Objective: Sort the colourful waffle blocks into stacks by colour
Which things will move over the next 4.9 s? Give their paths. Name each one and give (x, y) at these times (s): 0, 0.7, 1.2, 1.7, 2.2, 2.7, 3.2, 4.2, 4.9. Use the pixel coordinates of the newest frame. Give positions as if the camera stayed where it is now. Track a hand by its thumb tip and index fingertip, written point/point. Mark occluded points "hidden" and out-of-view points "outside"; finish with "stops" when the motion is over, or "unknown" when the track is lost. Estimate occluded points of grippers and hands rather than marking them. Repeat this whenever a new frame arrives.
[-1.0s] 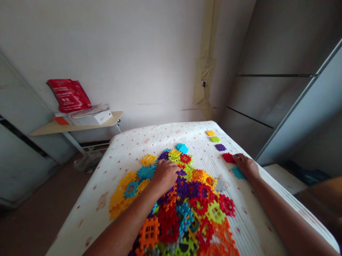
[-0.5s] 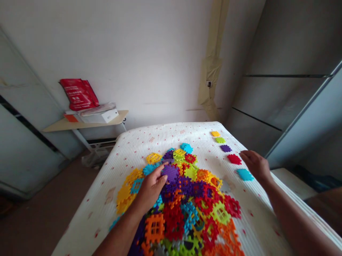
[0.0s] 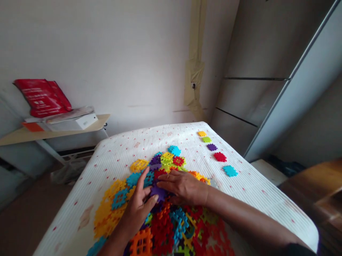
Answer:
solid purple waffle block: (158, 194) (163, 194) (212, 145) stops
solid yellow waffle block: hidden hidden hidden hidden hidden hidden hidden (88, 208) (139, 197)
left hand: (157, 192)/(147, 170) (159, 192)/(148, 172) (159, 191)/(153, 174) (158, 191)/(153, 174) (158, 192)/(153, 175) (159, 195)/(158, 175) (156, 199)/(164, 194) (98, 212)/(93, 202) (142, 206)/(140, 187)
right hand: (168, 202)/(157, 185) (170, 198)/(161, 182) (212, 146)/(211, 141) (213, 150)/(209, 143) (213, 152)/(209, 144) (216, 151)/(210, 143) (203, 168)/(200, 167) (201, 165)/(201, 166) (194, 166)/(191, 164)

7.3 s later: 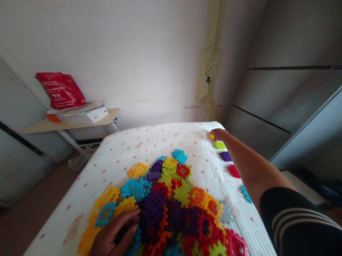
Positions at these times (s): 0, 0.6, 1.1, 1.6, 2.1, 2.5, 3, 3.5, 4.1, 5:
solid yellow waffle block: hidden hidden hidden hidden (93, 224) (125, 235) (134, 249) (141, 242) (213, 140) (213, 134)
right hand: (216, 141)/(211, 136) (209, 159)/(202, 152) (209, 184)/(205, 182) (210, 184)/(205, 183) (209, 183)/(205, 183) (202, 179)/(200, 178) outside/(134, 240) outside/(141, 231) (213, 146)/(210, 135) (212, 135)/(213, 133)

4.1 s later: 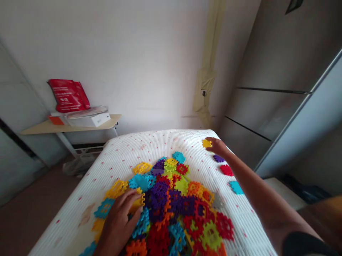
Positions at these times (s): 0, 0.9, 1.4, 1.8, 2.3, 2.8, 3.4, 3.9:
right hand: (207, 149)/(205, 140) (207, 141)/(207, 139) (210, 142)/(206, 135) (203, 172)/(197, 166) (205, 179)/(201, 179) stops

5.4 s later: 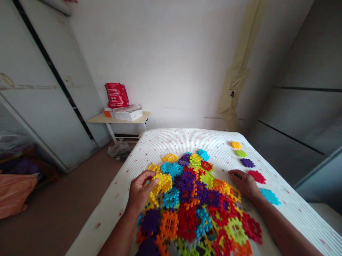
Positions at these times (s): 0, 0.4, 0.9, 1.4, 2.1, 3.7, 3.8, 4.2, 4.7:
solid yellow waffle block: (156, 178) (167, 182) (170, 187) (173, 191) (196, 173) (234, 143) stops
left hand: (157, 180)/(155, 177) (158, 184)/(162, 184) (163, 186)/(167, 189) (166, 189)/(172, 192) (155, 176)/(155, 174) unknown
right hand: (232, 175)/(229, 175) (213, 180)/(209, 175) (177, 210)/(174, 180) (173, 206)/(170, 181) (198, 183)/(193, 166) (237, 148)/(232, 139) (236, 148)/(232, 139) (236, 148)/(231, 141) (233, 143)/(226, 136)

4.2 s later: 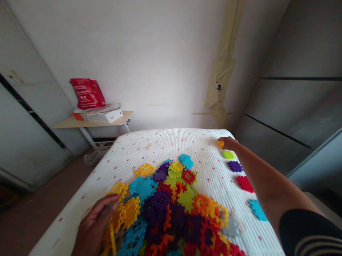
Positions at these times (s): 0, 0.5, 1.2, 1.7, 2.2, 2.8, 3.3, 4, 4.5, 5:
solid light blue waffle block: (186, 161) (186, 161) (184, 159) (241, 179) (263, 208) (262, 210) (263, 215) (263, 215) (263, 215) hidden
solid light blue waffle block: hidden hidden hidden (185, 158) (185, 158) (185, 158) (184, 159) (215, 161) (267, 205) (265, 209)
right hand: (224, 148)/(218, 140) (219, 144)/(212, 136) (186, 169)/(188, 159) (246, 188)/(232, 170) (273, 219)/(251, 198) (265, 212)/(245, 192) (187, 161)/(185, 152) (214, 167)/(210, 153) (271, 215)/(251, 195) (269, 218)/(251, 198)

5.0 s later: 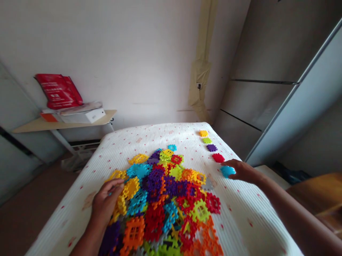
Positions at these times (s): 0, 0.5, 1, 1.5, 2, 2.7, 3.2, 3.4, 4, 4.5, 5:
solid lime green waffle block: (176, 171) (176, 171) (176, 171) (176, 171) (176, 171) (187, 154) (196, 164) stops
right hand: (230, 176)/(221, 166) (230, 177)/(221, 168) (232, 176)/(224, 167) (231, 177)/(223, 167) (189, 172)/(184, 165) (192, 154)/(187, 154) (194, 167)/(192, 161) (197, 167)/(192, 161) stops

